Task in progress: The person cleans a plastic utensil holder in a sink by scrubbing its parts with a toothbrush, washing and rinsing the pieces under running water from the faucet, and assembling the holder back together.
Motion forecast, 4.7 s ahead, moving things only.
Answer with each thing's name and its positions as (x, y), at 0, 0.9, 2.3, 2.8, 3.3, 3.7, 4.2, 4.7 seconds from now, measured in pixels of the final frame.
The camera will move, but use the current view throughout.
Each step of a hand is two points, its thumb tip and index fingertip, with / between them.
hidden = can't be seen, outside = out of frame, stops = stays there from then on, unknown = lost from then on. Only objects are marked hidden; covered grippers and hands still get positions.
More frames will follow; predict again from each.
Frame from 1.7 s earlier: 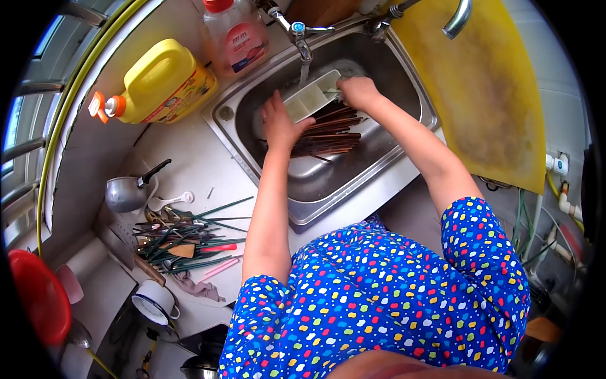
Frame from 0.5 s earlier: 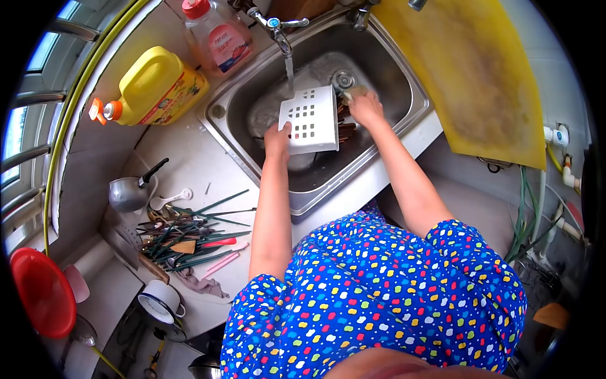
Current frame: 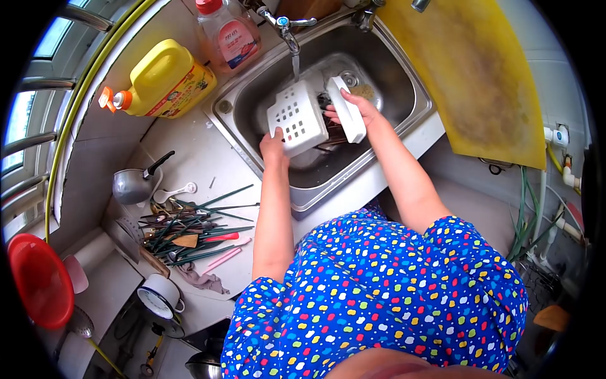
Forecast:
white perforated plastic utensil holder: (297, 118) (303, 119) (316, 78) (311, 80) (289, 100) (292, 102) (301, 106) (307, 108)
white plastic drip tray: (347, 110) (345, 100) (332, 92) stops
left hand: (281, 127)/(283, 126) (283, 128)/(291, 129) (287, 117)/(284, 110) (285, 116)/(284, 111) (250, 115)/(259, 113) (253, 115)/(262, 114) (266, 108)/(277, 109) (280, 108)/(300, 111)
right hand: (340, 91)/(330, 97) (348, 83)/(333, 86) (322, 85)/(322, 79) (319, 85)/(319, 81) (300, 103)/(300, 97) (301, 105)/(303, 100) (310, 106)/(312, 96) (319, 111)/(325, 93)

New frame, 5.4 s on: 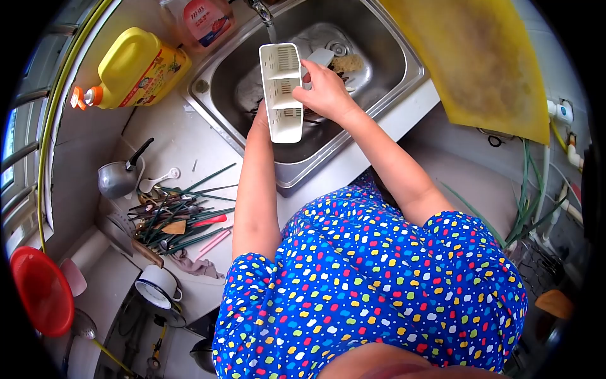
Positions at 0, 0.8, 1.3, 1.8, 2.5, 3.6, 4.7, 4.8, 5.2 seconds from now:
white perforated plastic utensil holder: (282, 92) (313, 85) (309, 90) (305, 82) (281, 54) (295, 41) stops
white plastic drip tray: (320, 60) (320, 60) (320, 60) (320, 60) (320, 60) (320, 60) (318, 78) stops
beige scrubbing cloth: (347, 63) (347, 63) (347, 63) (347, 63) (347, 63) (347, 63) (338, 61) (340, 50) (317, 72)
left hand: (286, 80)/(299, 76) (284, 83)/(301, 87) (274, 53)/(282, 50) (276, 47)/(277, 54) (254, 68)/(251, 75) (278, 39)/(285, 38) (317, 98)/(297, 84) (313, 101)/(290, 87) (296, 97)/(316, 101)
right hand: (299, 88)/(302, 63) (330, 73)/(325, 61) (321, 76)/(309, 81) (310, 70)/(300, 55) (298, 60)/(315, 48) (285, 47)/(278, 39) (337, 64)/(338, 57) (340, 54)/(344, 47) (318, 80)/(321, 71)

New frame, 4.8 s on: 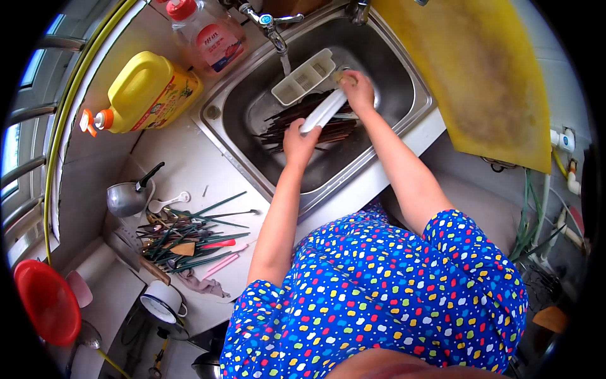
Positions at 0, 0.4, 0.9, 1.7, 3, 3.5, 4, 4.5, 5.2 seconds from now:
white perforated plastic utensil holder: (303, 78) (303, 78) (303, 78) (303, 78) (262, 129) (291, 125) (296, 111) (299, 108) (301, 113)
white plastic drip tray: (324, 111) (321, 113) (321, 112) (324, 103) (288, 78) (350, 85) (336, 102) (333, 93) (332, 93)
beige scrubbing cloth: (344, 78) (322, 102) (334, 87) (365, 98) (365, 98) (365, 98) (365, 98) (365, 98) hidden
left hand: (318, 129)/(296, 114) (301, 124)/(320, 128) (304, 129)/(322, 131) (301, 103)/(290, 102) (275, 144)/(254, 141) (266, 134)/(268, 137) (261, 137)/(279, 132) (271, 138)/(291, 130) (302, 140)/(289, 121)
right hand: (343, 81)/(347, 74) (322, 108)/(325, 98) (332, 86)/(331, 85) (321, 105)/(320, 99) (284, 79)/(288, 74) (348, 87)/(357, 84) (341, 95)/(334, 89) (337, 91)/(327, 82) (326, 128)/(335, 79)

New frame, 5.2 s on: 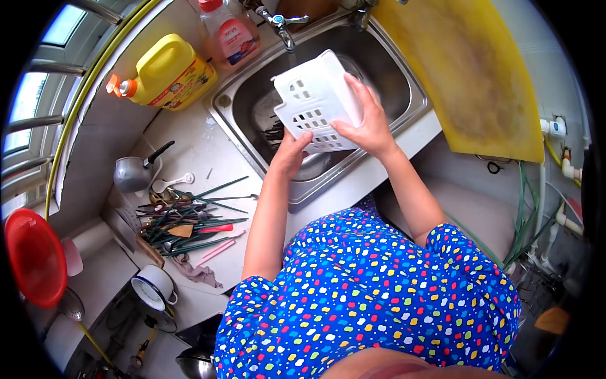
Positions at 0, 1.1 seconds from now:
left hand: (313, 134)/(302, 117) (310, 118)/(303, 103)
right hand: (337, 122)/(348, 75) (341, 107)/(341, 74)

